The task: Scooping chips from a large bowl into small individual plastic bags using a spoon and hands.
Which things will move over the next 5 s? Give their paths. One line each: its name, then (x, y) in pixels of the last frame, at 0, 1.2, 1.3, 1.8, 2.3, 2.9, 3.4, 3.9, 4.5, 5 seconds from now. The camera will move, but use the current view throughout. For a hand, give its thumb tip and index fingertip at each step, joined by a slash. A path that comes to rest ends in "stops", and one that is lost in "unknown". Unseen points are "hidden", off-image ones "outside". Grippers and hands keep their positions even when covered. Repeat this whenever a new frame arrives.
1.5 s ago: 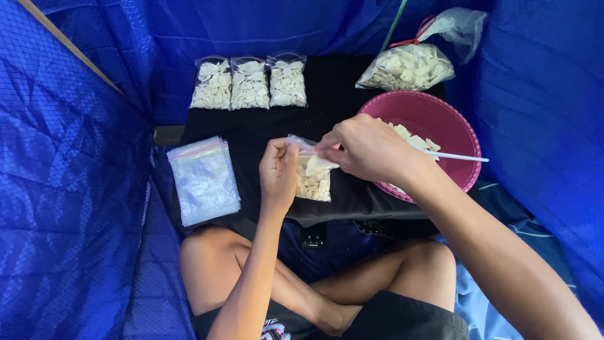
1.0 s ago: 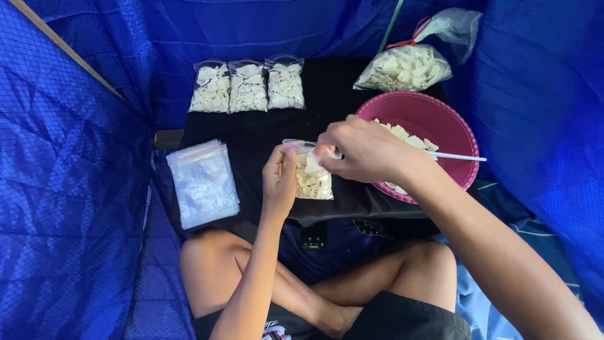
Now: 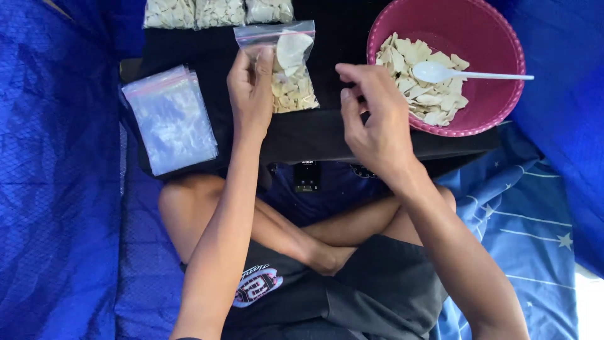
small zip bag of chips: (283, 70) (311, 101) (311, 112) (330, 109) (315, 92) (284, 123) (287, 125) (287, 122) (290, 108) (276, 80)
left hand: (269, 54)/(277, 52) (335, 46)/(307, 51) (340, 42)/(306, 55) (341, 63)/(326, 61) (322, 115)/(297, 70) (282, 119)/(276, 78) (286, 130)/(287, 96) (289, 126)/(286, 88) (291, 115)/(292, 101) (265, 98)/(268, 84)
right hand: (347, 96)/(338, 70) (301, 132)/(315, 61) (295, 134)/(304, 69) (316, 119)/(304, 89) (330, 83)/(306, 84) (318, 87)/(311, 70) (320, 83)/(319, 71) (312, 83)/(312, 79) (305, 69)/(293, 64) (332, 83)/(335, 55)

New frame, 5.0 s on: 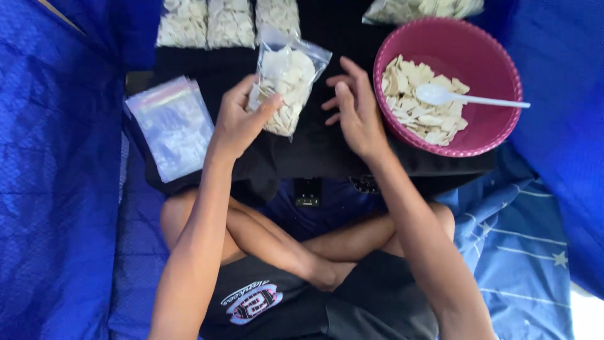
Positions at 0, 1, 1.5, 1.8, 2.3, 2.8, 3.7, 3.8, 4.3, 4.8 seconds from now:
small zip bag of chips: (286, 83) (302, 94) (313, 83) (308, 84) (304, 91) (307, 93) (296, 85) (297, 93) (335, 132) (363, 113)
left hand: (275, 101)/(278, 86) (305, 59)/(300, 56) (334, 85)/(314, 49) (324, 61)/(302, 14) (310, 80)/(295, 71) (311, 74)/(320, 60) (295, 96)/(290, 70) (293, 104)/(291, 77) (334, 123)/(338, 109) (363, 100)/(369, 83)
right hand: (341, 87)/(344, 61) (307, 108)/(305, 88) (317, 104)/(316, 87) (315, 103)/(313, 87) (309, 108)/(308, 90) (308, 110)/(308, 93) (319, 104)/(328, 71) (328, 105)/(338, 65) (387, 113)/(377, 102) (500, 89)/(494, 97)

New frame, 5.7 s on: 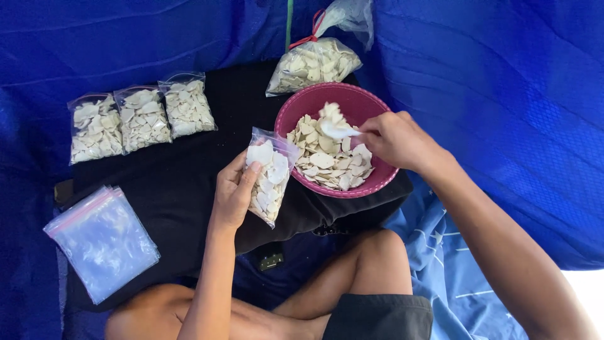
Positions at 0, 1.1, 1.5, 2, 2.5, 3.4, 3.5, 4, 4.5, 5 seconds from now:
small zip bag of chips: (269, 176) (269, 176) (285, 181) (285, 180) (282, 179) (272, 175) (273, 174) (278, 178) (278, 178) (270, 176)
white plastic spoon: (347, 132) (335, 142) (332, 134) (322, 143) (375, 136) (340, 154) (341, 152) (364, 138) (331, 163) (333, 154)
left hand: (260, 167)/(265, 146) (259, 164)/(268, 149) (281, 176)/(279, 153) (280, 174)/(278, 150) (276, 172)/(276, 149) (260, 163)/(269, 147) (263, 164)/(272, 148) (270, 168)/(276, 152) (268, 167)/(276, 152) (260, 164)/(270, 149)
right hand: (364, 141)/(359, 145) (352, 150)/(345, 150) (356, 137)/(343, 136) (340, 144)/(335, 142) (395, 131)/(397, 135) (353, 159)/(344, 157) (356, 157)/(345, 154) (384, 138)/(383, 142) (346, 163)/(338, 166) (347, 158)/(336, 159)

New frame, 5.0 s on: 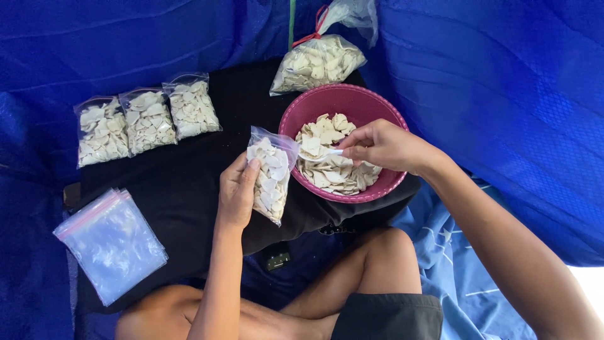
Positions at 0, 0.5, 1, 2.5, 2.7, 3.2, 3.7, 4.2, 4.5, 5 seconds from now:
small zip bag of chips: (271, 175) (284, 180) (283, 180) (278, 177) (278, 177) (282, 178) (281, 176) (217, 166) (148, 152) (131, 155)
white plastic spoon: (333, 152) (343, 134) (343, 135) (335, 161) (335, 157) (335, 131) (329, 132) (341, 176) stops
left hand: (260, 163)/(271, 148) (277, 171)/(278, 149) (276, 172)/(277, 148) (264, 167)/(266, 145) (265, 166)/(265, 144) (270, 169)/(271, 146) (268, 169)/(267, 145) (206, 168)/(204, 154) (130, 150)/(129, 144) (83, 169)/(72, 163)
right hand: (347, 156)/(337, 157) (361, 140)/(351, 139) (368, 139)/(356, 139) (348, 164)/(341, 166) (353, 160)/(344, 161) (358, 135)/(346, 135) (355, 134)/(350, 131) (279, 162)/(274, 135) (177, 173)/(184, 143) (172, 167)/(171, 147)

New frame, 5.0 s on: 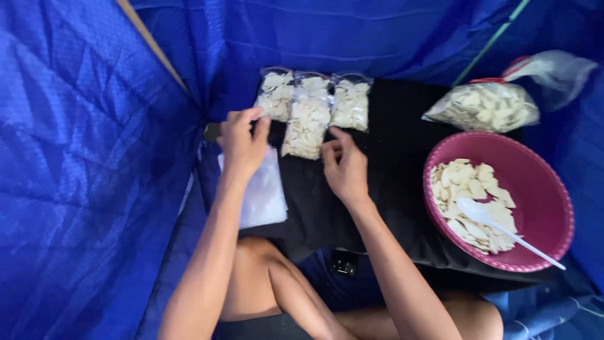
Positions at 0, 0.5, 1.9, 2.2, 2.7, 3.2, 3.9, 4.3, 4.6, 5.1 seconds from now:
empty clear zip bag: (260, 191) (251, 193) (378, 230) (383, 262) (378, 235) (376, 230) (389, 188) (381, 196) (375, 196) (371, 191)
left hand: (267, 121)/(262, 114) (233, 166)/(238, 161) (346, 186)/(352, 209) (366, 201)/(374, 224) (377, 218)/(381, 207) (379, 225)/(385, 198) (360, 171)/(355, 138) (358, 171)/(358, 157) (358, 169)/(361, 167) (352, 166)/(357, 161)
right hand: (326, 148)/(331, 131) (262, 197)/(271, 167) (378, 219)/(378, 223) (395, 236)/(399, 231) (415, 254)/(404, 257) (429, 257)/(411, 242) (408, 233)/(387, 216) (374, 231)/(396, 191) (374, 213)/(376, 203) (385, 216)/(374, 196)

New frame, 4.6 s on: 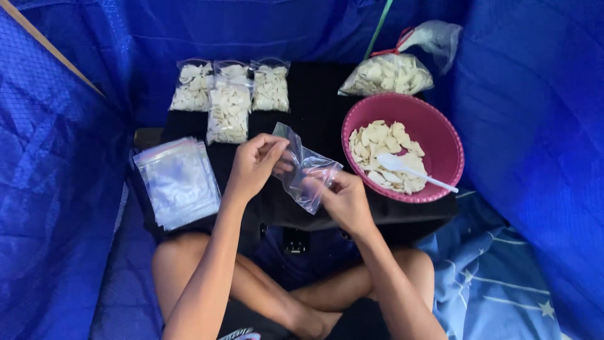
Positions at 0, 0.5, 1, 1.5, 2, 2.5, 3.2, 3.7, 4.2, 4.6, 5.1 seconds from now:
empty clear zip bag: (304, 169) (299, 165) (296, 172) (293, 171) (295, 174) (295, 183) (295, 182) (291, 191) (291, 187) (290, 183) (291, 166)
left hand: (283, 146)/(288, 144) (276, 144)/(282, 139) (271, 141)/(281, 144) (268, 141)/(280, 142) (288, 161)/(287, 140) (294, 171)/(293, 144) (279, 148)/(295, 145) (281, 149)/(295, 158) (280, 143)/(298, 150) (272, 140)/(289, 145) (252, 134)/(262, 132)
right hand: (304, 184)/(305, 175) (315, 185)/(301, 168) (298, 189)/(292, 165) (282, 194)/(287, 146) (283, 189)/(281, 174) (281, 203)/(291, 192) (281, 189)/(273, 178) (280, 215)/(271, 168) (271, 209)/(270, 191) (285, 203)/(274, 189) (296, 186)/(306, 159)

